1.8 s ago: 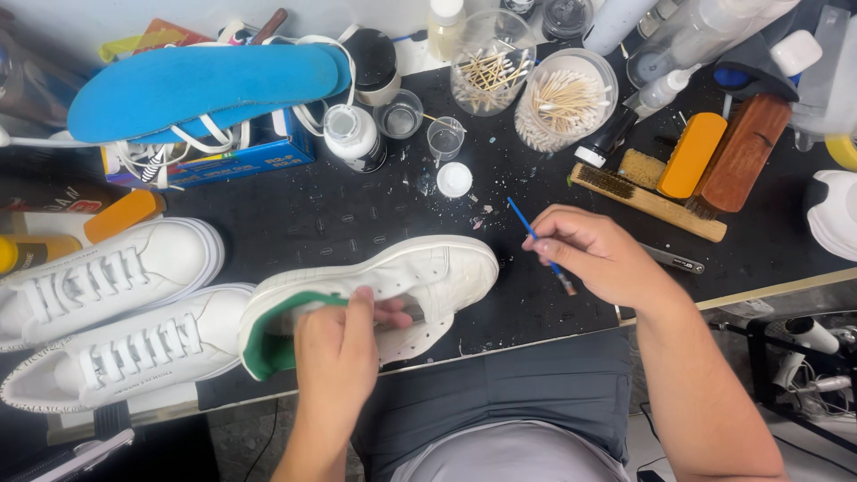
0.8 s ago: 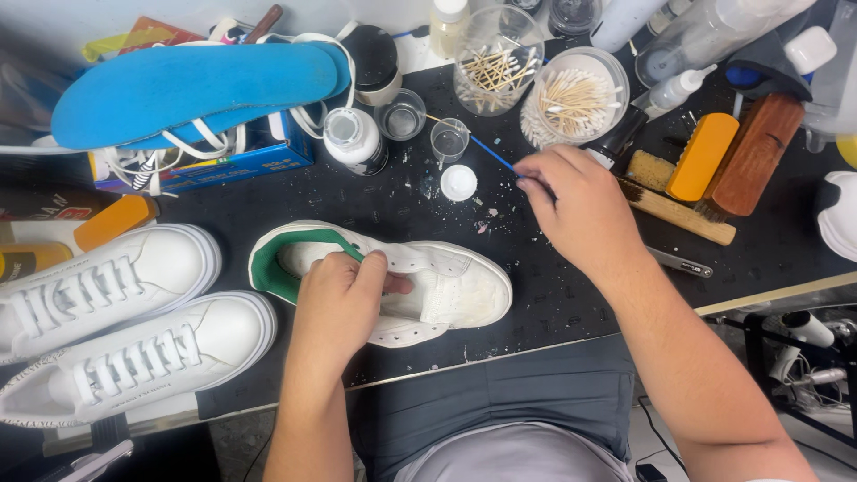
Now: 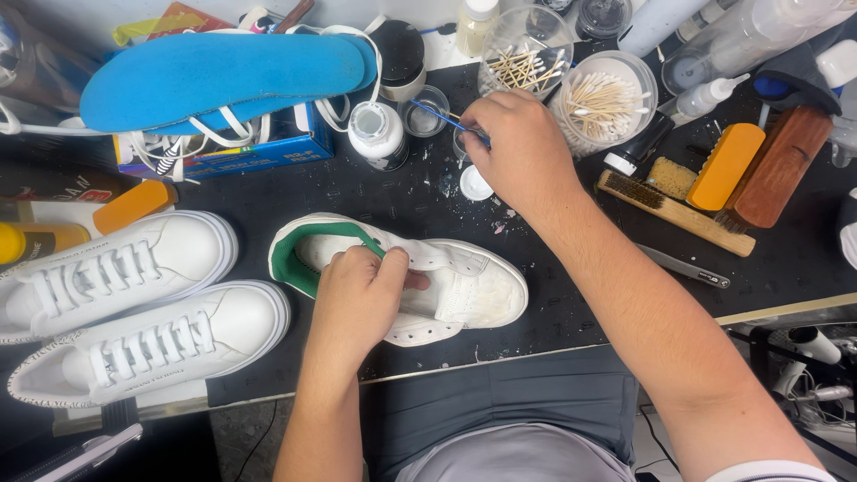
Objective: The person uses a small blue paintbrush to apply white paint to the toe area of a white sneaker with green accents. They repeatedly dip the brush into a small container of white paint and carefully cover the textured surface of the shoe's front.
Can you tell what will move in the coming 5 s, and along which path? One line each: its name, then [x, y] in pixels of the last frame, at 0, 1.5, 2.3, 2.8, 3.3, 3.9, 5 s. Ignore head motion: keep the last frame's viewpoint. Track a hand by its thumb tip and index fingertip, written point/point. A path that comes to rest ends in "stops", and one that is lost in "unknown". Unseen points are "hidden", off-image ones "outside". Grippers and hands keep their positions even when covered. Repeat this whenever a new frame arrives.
small blue paintbrush: [463, 127] [478, 144] stops
white cotton swab: hidden [548, 263] [519, 252] [517, 256] [526, 260] [530, 258] hidden
left hand: [400, 252]/[416, 277] [391, 275]/[406, 293] [385, 283]/[402, 293] [386, 283]/[407, 287] [388, 282]/[399, 295] [383, 288]/[391, 306] [384, 288]/[393, 298]
right hand: [468, 139]/[470, 127] [542, 272]/[547, 263] [515, 260]/[520, 250] [509, 263]/[517, 253] [522, 266]/[528, 259] [527, 262]/[535, 255] [529, 98]/[526, 81]

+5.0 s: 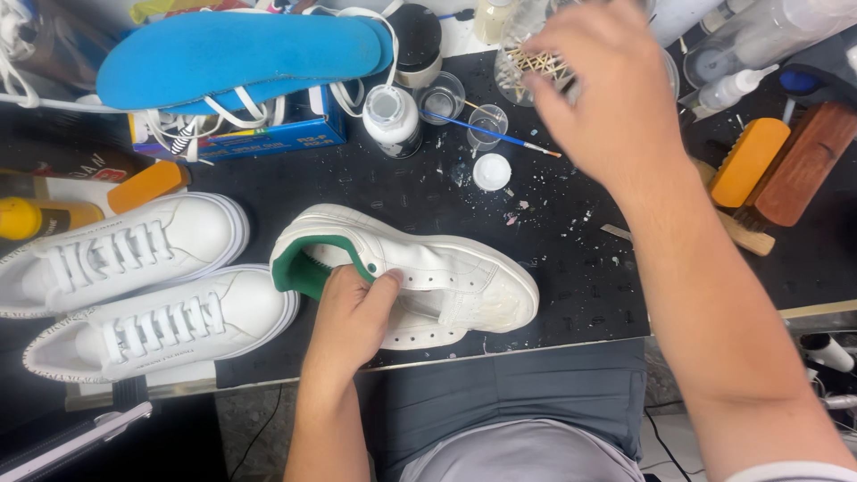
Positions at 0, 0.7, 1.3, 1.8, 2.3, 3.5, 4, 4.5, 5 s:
white sneaker with green lining: [404, 277] [406, 276] [413, 261] [413, 257] stops
small blue paintbrush: [493, 133] [489, 128] [581, 138] [547, 163] [556, 161] [569, 151] [598, 276] [593, 273] [603, 268]
left hand: [394, 275]/[403, 286] [399, 267]/[411, 284] [412, 230]/[414, 252] [417, 220]/[418, 243] [418, 213]/[421, 239] [418, 213]/[421, 236] [420, 207]/[423, 234] [424, 206]/[424, 229] [425, 204]/[425, 227]
right hand: [546, 84]/[545, 66] [510, 150]/[517, 131] [548, 156]/[551, 138] [525, 168]/[534, 156] [531, 165]/[533, 163] [553, 150]/[552, 150] [576, 287]/[577, 273] [575, 284]/[575, 272] [585, 279]/[588, 265]

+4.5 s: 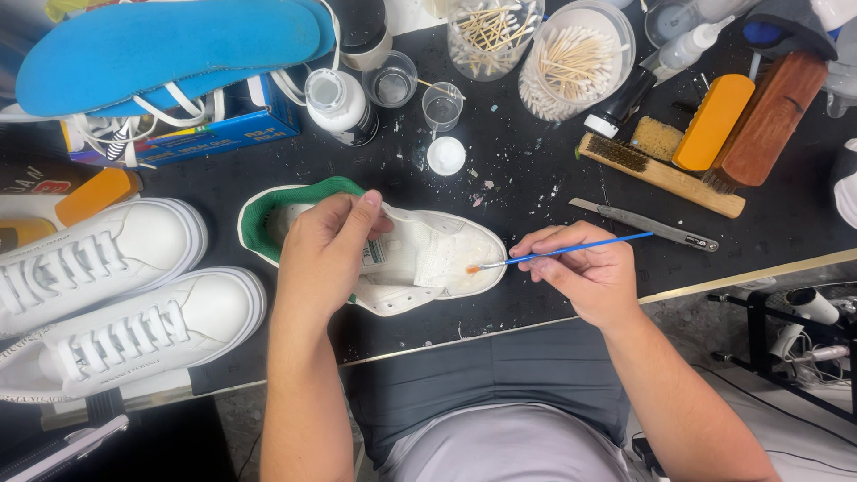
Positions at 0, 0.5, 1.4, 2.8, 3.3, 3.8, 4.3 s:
small blue paintbrush: [560, 250] [569, 244] [549, 254] [521, 133] [466, 157] [485, 130] [514, 124]
right hand: [542, 264]/[542, 251] [552, 257]/[554, 243] [528, 270]/[529, 259] [493, 138]/[503, 132] [448, 171]/[448, 159] [466, 142]/[478, 130] [487, 130]/[498, 131]

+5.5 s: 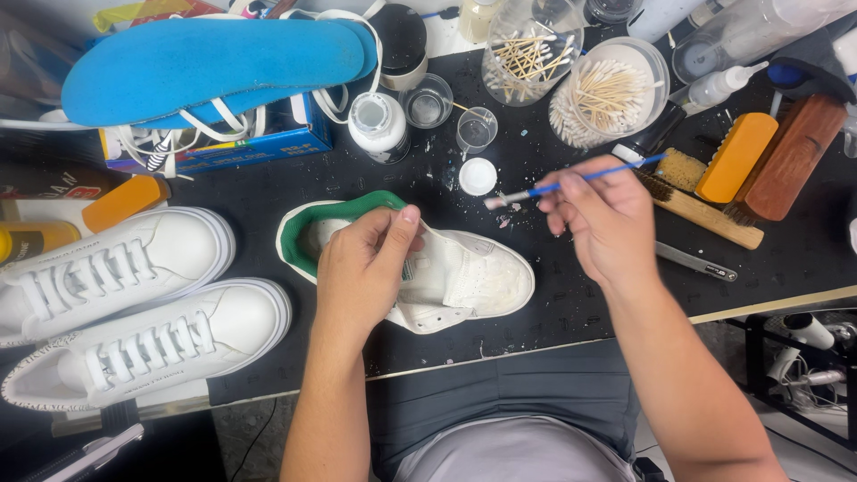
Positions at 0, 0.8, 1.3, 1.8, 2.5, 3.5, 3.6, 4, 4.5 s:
small blue paintbrush: [574, 181] [581, 253] [590, 254] [612, 237] [543, 169] [538, 162] [544, 162] [548, 173] [542, 173]
left hand: [414, 210]/[417, 233] [410, 212]/[418, 234] [407, 211]/[417, 236] [403, 216]/[415, 243] [396, 230]/[410, 251] stops
right hand: [572, 179]/[572, 179] [569, 263]/[570, 252] [584, 263]/[585, 253] [600, 240]/[604, 232] [522, 171]/[528, 161] [512, 166]/[524, 166] [517, 164]/[528, 165] [523, 173]/[528, 174] [527, 169]/[530, 171]

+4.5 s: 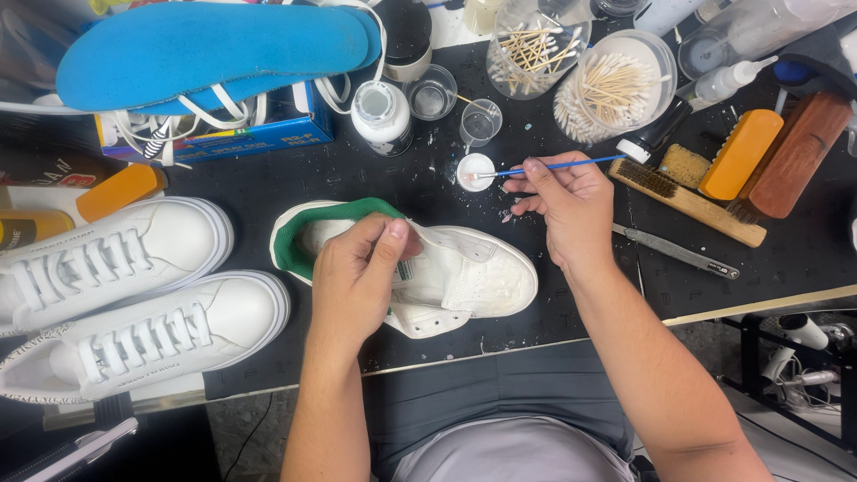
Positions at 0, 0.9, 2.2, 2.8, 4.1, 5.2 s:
small blue paintbrush: [546, 167] [584, 254] [573, 250] [591, 252] [583, 238] [539, 162]
left hand: [402, 222]/[414, 242] [401, 219]/[415, 243] [460, 222]/[412, 246] [459, 225]/[413, 245] [456, 239]/[410, 248] [453, 244]/[407, 250]
right hand: [531, 163]/[534, 165] [570, 264]/[576, 250] [553, 255]/[562, 246] [573, 259]/[584, 249] [576, 243]/[584, 234] [517, 166]/[522, 156]

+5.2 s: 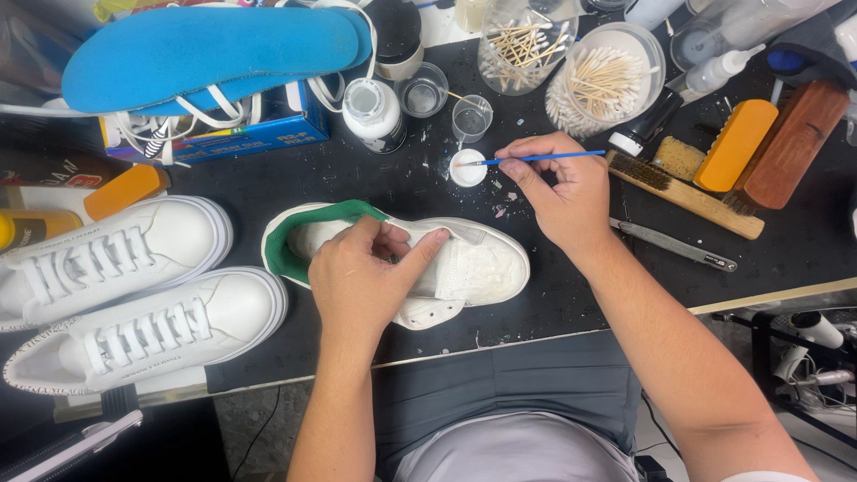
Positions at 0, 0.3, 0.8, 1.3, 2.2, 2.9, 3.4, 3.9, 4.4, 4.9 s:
small blue paintbrush: [530, 158] [526, 175] [494, 167] [518, 142] [534, 159] [602, 218] [573, 267] [563, 267] [553, 275] [564, 279]
right hand: [508, 163]/[513, 152] [500, 185]/[504, 173] [482, 177]/[492, 168] [495, 155]/[506, 144] [516, 157]/[521, 157] [599, 218]/[602, 210] [556, 275]/[566, 264] [545, 279]/[554, 267] [533, 286]/[537, 275] [540, 289]/[545, 277]

